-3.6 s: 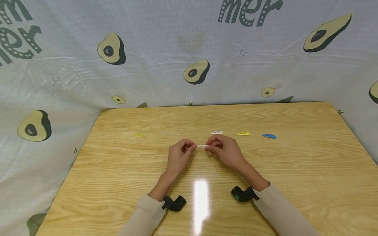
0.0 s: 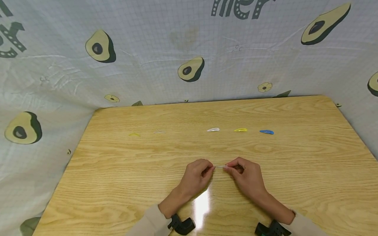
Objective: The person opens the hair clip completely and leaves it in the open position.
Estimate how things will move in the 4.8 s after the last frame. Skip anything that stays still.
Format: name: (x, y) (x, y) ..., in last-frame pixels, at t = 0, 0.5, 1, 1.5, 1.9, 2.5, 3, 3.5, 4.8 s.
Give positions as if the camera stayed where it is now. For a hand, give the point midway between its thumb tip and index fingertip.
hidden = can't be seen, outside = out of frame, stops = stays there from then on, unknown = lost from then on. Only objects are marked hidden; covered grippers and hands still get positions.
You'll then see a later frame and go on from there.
white hair clip: (219, 167) (219, 166) (219, 167) (220, 167) (220, 166) (218, 163) (211, 154) (196, 142) (180, 130)
left hand: (211, 170) (211, 170) (211, 170) (213, 173) (212, 171) (212, 163) (204, 155) (188, 141) (173, 130)
right hand: (222, 168) (223, 169) (223, 169) (223, 168) (223, 168) (221, 166) (213, 157) (198, 143) (182, 129)

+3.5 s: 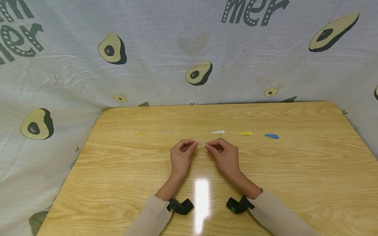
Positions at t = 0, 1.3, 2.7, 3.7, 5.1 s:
white hair clip: (201, 144) (186, 131) stops
left hand: (194, 143) (179, 131) (179, 131) (185, 136) (210, 134)
right hand: (204, 145) (188, 131) unknown

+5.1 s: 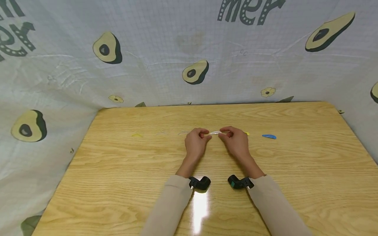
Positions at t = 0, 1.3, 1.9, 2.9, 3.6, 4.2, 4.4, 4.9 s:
white hair clip: (215, 132) (215, 136) (215, 134) (218, 166) (219, 172) (217, 170) stops
left hand: (208, 134) (207, 134) (207, 135) (210, 165) (211, 173) stops
right hand: (217, 132) (218, 136) (218, 133) (220, 167) (221, 172) stops

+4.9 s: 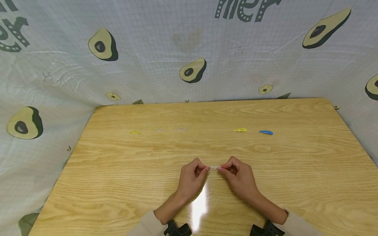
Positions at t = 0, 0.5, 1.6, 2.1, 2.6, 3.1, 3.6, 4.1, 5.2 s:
white hair clip: (213, 167) (213, 167) (215, 167) (214, 166) (213, 164) (212, 154) (210, 141) (208, 131) (204, 127)
left hand: (206, 169) (205, 170) (208, 171) (207, 170) (206, 166) (204, 155) (202, 142) (200, 131) (196, 127)
right hand: (217, 170) (217, 170) (218, 169) (218, 169) (216, 165) (215, 155) (213, 142) (211, 131) (207, 126)

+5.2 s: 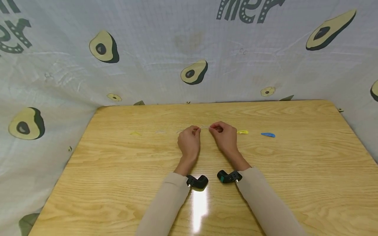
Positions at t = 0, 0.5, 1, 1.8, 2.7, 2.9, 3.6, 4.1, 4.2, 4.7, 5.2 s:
left hand: (197, 128) (196, 128) (196, 129) (194, 127) (232, 129) (234, 130) (233, 132) (234, 131) (234, 131) (234, 131) (229, 135)
right hand: (207, 127) (207, 128) (207, 128) (208, 128) (245, 130) (246, 131) (244, 132) (244, 136) (244, 136) (244, 137) (241, 137)

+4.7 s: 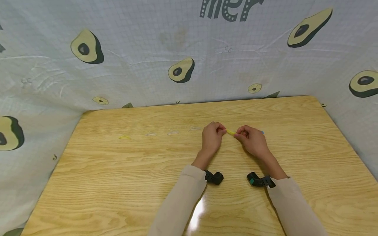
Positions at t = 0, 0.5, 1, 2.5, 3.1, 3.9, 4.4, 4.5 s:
yellow hair clip: (230, 132) (226, 134) (219, 138) (196, 163) (196, 175) stops
left hand: (223, 130) (219, 133) (212, 137) (189, 164) (189, 176) (189, 175) (189, 177) (190, 178)
right hand: (234, 134) (230, 135) (222, 139) (199, 164) (198, 175) stops

